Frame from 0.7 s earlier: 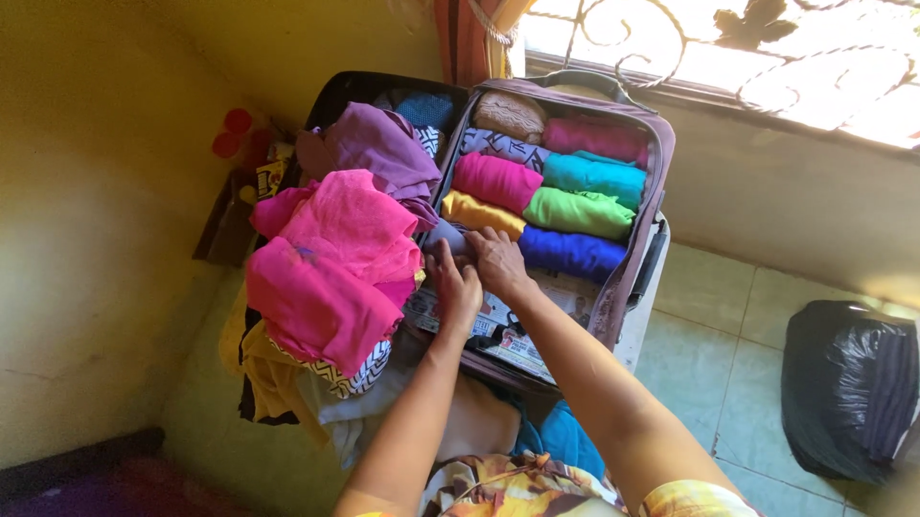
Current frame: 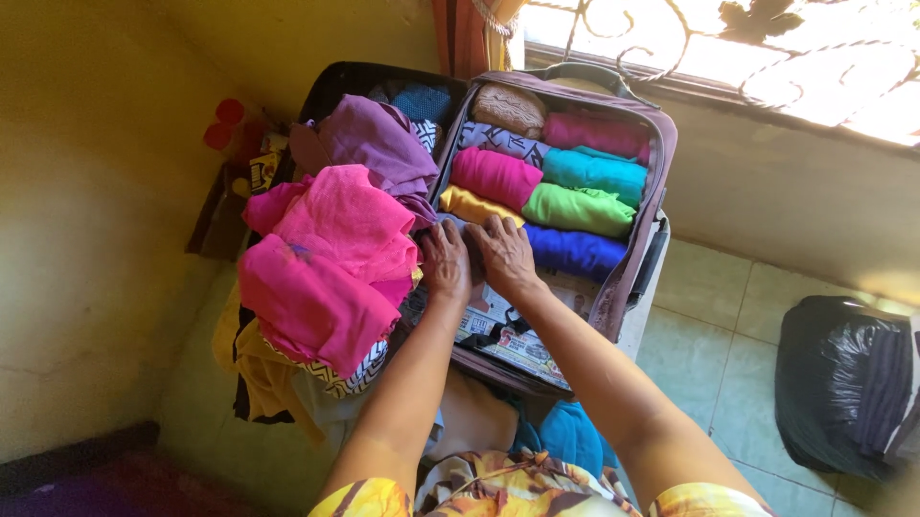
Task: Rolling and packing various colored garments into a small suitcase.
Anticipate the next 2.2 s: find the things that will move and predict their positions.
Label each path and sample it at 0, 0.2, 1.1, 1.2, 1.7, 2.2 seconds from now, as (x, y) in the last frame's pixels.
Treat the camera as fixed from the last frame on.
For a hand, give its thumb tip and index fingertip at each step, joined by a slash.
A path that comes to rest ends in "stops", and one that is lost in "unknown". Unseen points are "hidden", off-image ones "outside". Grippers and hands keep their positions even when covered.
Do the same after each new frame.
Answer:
left hand: (450, 242)/(443, 221) (454, 242)/(445, 220) (465, 253)/(464, 212) (464, 253)/(464, 212) (459, 254)/(464, 221) (467, 268)/(468, 223)
right hand: (482, 251)/(468, 225) (480, 248)/(470, 225) (489, 249)/(487, 244) (488, 254)/(490, 250) (492, 318)/(483, 274) (485, 266)/(481, 259)

